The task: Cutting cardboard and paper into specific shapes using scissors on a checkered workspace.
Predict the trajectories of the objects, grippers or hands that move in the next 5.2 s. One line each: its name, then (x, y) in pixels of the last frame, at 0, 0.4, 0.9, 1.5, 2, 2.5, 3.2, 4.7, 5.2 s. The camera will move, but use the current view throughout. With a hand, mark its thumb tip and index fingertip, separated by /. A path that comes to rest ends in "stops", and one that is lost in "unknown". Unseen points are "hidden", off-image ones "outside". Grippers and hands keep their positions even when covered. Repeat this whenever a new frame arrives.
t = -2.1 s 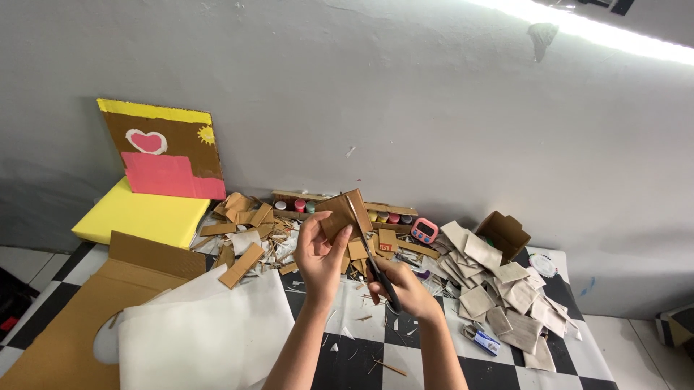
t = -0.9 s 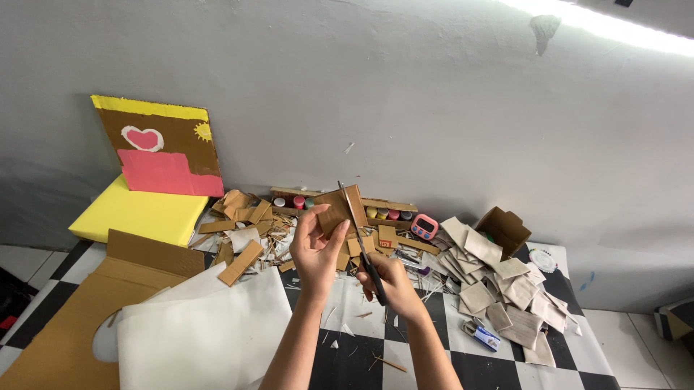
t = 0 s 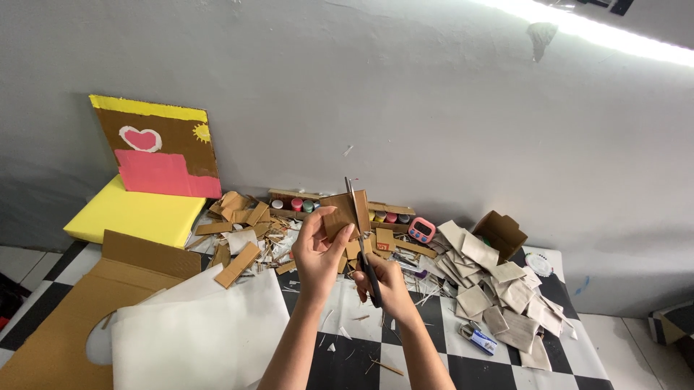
black-handled scissors: (361, 245) (369, 240) (371, 239) (313, 235) (342, 239) (373, 253) (378, 257) (374, 256) (371, 255)
small square cardboard piece: (345, 214) (353, 219) (355, 221) (299, 218) (321, 210) (340, 215) (343, 217) (337, 217) (336, 217)
left hand: (352, 230)/(332, 210) (365, 233)/(347, 213) (364, 239)/(348, 220) (307, 227)/(295, 213) (331, 221)/(313, 210) (350, 230)/(330, 218) (358, 233)/(336, 222) (351, 231)/(332, 221) (349, 231)/(326, 221)
right hand: (350, 273)/(358, 283) (358, 269)/(360, 276) (359, 267)/(359, 273) (303, 249)/(304, 268) (337, 256)/(323, 264) (365, 287)/(372, 282) (373, 288)/(378, 291) (376, 289)/(376, 286) (368, 286)/(377, 287)

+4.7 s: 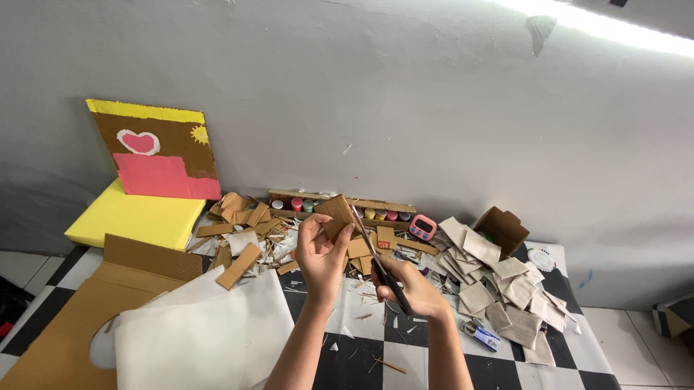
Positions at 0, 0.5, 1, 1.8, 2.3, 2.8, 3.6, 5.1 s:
black-handled scissors: (375, 256) (372, 254) (375, 249) (432, 222) (462, 231) (469, 238) (402, 244) (362, 249)
small square cardboard piece: (336, 217) (335, 217) (345, 218) (376, 236) (394, 244) (394, 242) (351, 230) (325, 223)
left hand: (351, 231)/(332, 222) (349, 230)/(325, 221) (359, 234)/(338, 221) (380, 250)/(363, 226) (390, 254)/(373, 228) (383, 243)/(380, 224) (351, 237)/(343, 219) (327, 229)/(318, 213)
right hand: (377, 289)/(377, 285) (369, 285)/(378, 286) (371, 281)/(375, 286) (392, 248)/(391, 247) (411, 244)/(417, 244) (411, 246)/(417, 247) (405, 287)/(400, 279) (359, 281)/(372, 288)

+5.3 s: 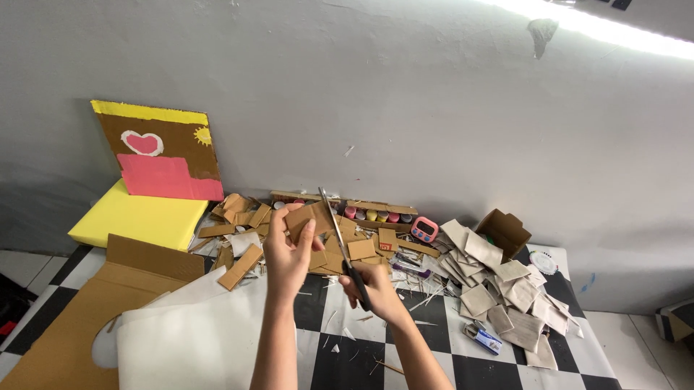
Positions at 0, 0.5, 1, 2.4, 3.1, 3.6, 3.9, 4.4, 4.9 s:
black-handled scissors: (344, 252) (325, 256) (320, 259) (533, 239) (535, 242) (543, 246) (551, 246) (549, 244) (543, 243)
small square cardboard piece: (307, 221) (298, 228) (298, 235) hidden (368, 242) (354, 238) stops
narrow cardboard strip: (419, 248) (419, 248) (419, 248) (419, 248) (419, 248) (419, 248) (419, 248) (430, 245) (425, 205)
left hand: (311, 225)/(303, 211) (301, 231)/(295, 219) (299, 237)/(294, 227) (376, 263)/(374, 245) (362, 248)/(361, 241) (393, 252)/(398, 242) (408, 252)/(411, 245) (411, 241)/(418, 236) (421, 218)/(419, 208)
right hand: (338, 278)/(351, 291) (319, 276)/(326, 297) (311, 277)/(322, 308) (523, 251)/(494, 258) (523, 255)/(494, 260) (532, 260)/(502, 265) (539, 261)/(508, 266) (536, 260)/(506, 264) (530, 258)/(501, 263)

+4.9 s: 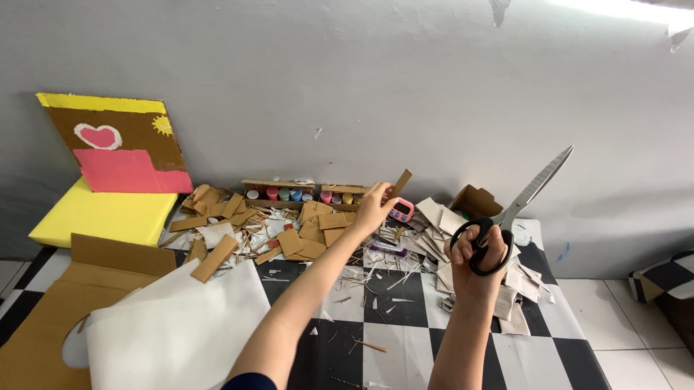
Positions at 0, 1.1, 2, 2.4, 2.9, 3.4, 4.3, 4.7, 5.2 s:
black-handled scissors: (511, 213) (484, 223) (425, 231) (378, 268) (382, 266) (388, 267) (387, 288) stops
narrow cardboard strip: (399, 184) hidden (191, 257) stops
wide cardboard strip: (214, 258) (214, 258) (214, 258) (214, 258) (196, 219) (194, 224) stops
large white sheet: (177, 329) (177, 329) (177, 329) (177, 329) (177, 329) (177, 329) (184, 344) (187, 352) (264, 341)
left hand: (398, 198)/(396, 189) (222, 261)/(223, 252) (184, 278)/(178, 257) (216, 287)/(200, 268) (214, 257)/(215, 231) (229, 276)/(232, 271) (220, 306)/(213, 284) (222, 295)/(224, 295) (310, 275)/(316, 268)
right hand: (498, 228)/(472, 236) (481, 225)/(456, 235) (421, 244)/(420, 251) (402, 274)/(410, 279) (403, 276)/(412, 280) (412, 277)/(415, 276) (410, 289)/(406, 281) (403, 284)/(406, 279) (330, 298)/(318, 241)

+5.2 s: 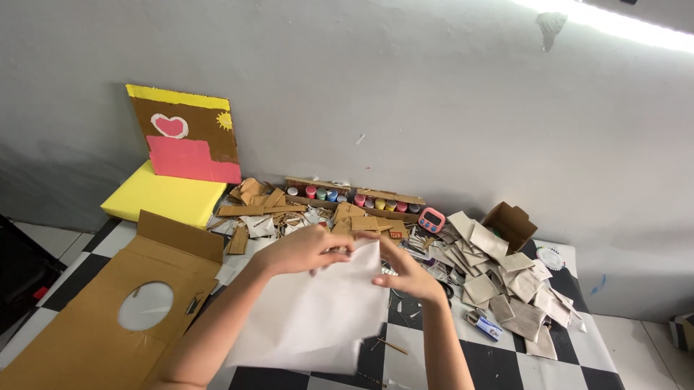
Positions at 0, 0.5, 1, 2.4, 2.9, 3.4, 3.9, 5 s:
small square cardboard piece: (364, 223) (364, 223) (364, 223) (364, 223) (361, 220) (384, 212) hidden (556, 228)
large white sheet: (309, 309) (330, 306) (334, 308) (329, 300) (322, 297) (321, 283) (355, 290) (416, 286)
left hand: (347, 262)/(352, 257) (326, 258)/(326, 249) (344, 276)/(350, 262) (326, 259)/(329, 256) (318, 257)/(320, 251) (324, 231)/(326, 229) (327, 253)/(317, 258) (274, 235)/(279, 241)
right hand: (366, 283)/(356, 233) (394, 261)/(401, 254) (389, 263)/(392, 256) (401, 243)/(401, 233) (369, 238)/(360, 208) (384, 223)/(386, 210) (441, 255)/(417, 225) (563, 245)/(539, 225)

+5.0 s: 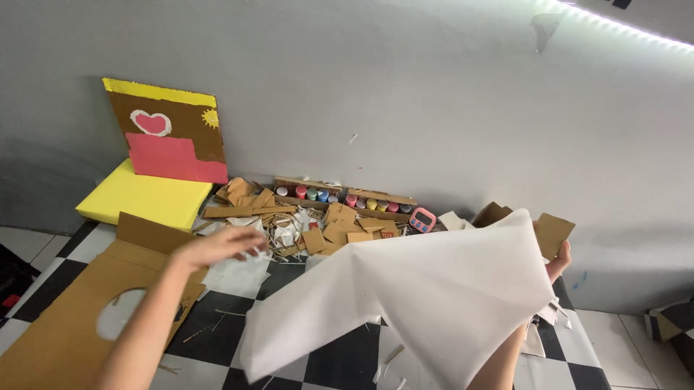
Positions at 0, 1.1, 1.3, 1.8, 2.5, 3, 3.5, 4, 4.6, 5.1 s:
small square cardboard piece: (552, 234) (361, 344) (328, 363) (412, 282) (406, 247) (455, 236) (546, 312) (544, 313) (442, 240) hidden
large white sheet: (412, 292) (348, 310) (346, 319) (290, 273) (300, 295) (295, 282) (362, 333) (374, 334) (354, 321) (350, 325)
left hand: (264, 240)/(270, 246) (285, 299)/(314, 274) (313, 322)/(322, 300) (198, 265)/(206, 254) (210, 271)/(214, 265) (208, 274)/(213, 268) outside (327, 281)/(312, 273) (320, 248)/(303, 256) (321, 270)/(307, 278)
right hand: (557, 250)/(532, 230) (345, 373)/(332, 316) (340, 376)/(320, 329) (430, 296)/(392, 278) (385, 251)/(394, 221) (428, 239)/(433, 231) (524, 312)/(511, 316) (535, 327)/(537, 329) (433, 244)/(426, 243) (421, 263)/(423, 246)

